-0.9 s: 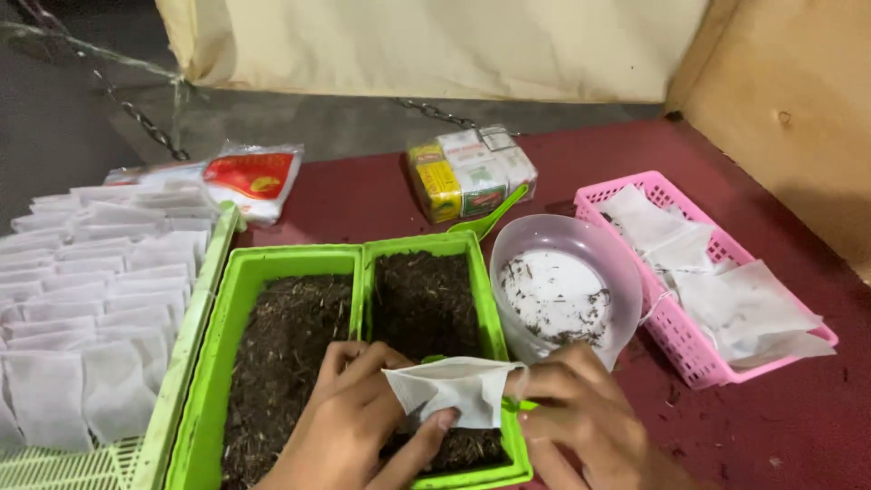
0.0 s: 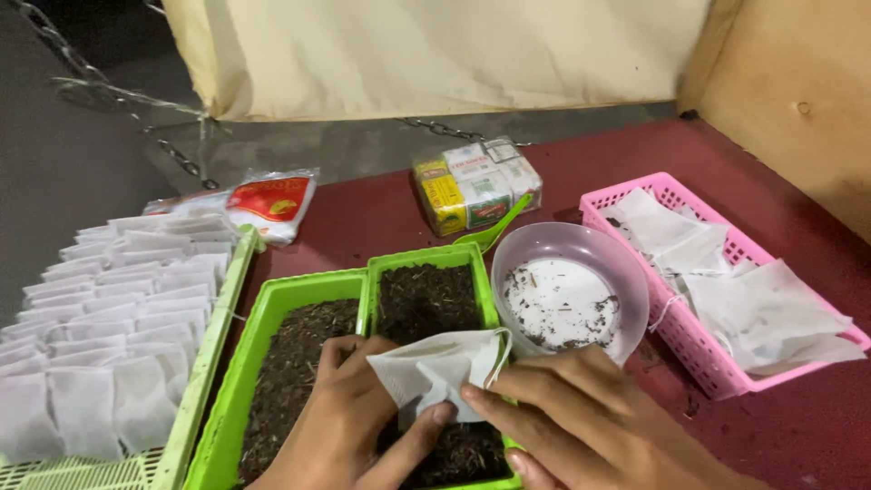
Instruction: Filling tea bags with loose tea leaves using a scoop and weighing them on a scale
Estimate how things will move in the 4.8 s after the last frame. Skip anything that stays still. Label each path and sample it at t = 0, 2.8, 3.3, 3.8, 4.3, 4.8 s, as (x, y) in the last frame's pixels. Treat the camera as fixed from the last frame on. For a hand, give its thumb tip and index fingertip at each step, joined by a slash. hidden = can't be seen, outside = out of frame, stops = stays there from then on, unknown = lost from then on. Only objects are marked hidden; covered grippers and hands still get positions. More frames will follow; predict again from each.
white drawstring tea bag: (442, 373) (554, 279) stops
right hand: (511, 440)/(467, 387) (569, 332)/(568, 303) (529, 413)/(517, 373) (515, 412)/(510, 393) (528, 413)/(508, 391) (526, 414)/(500, 387)

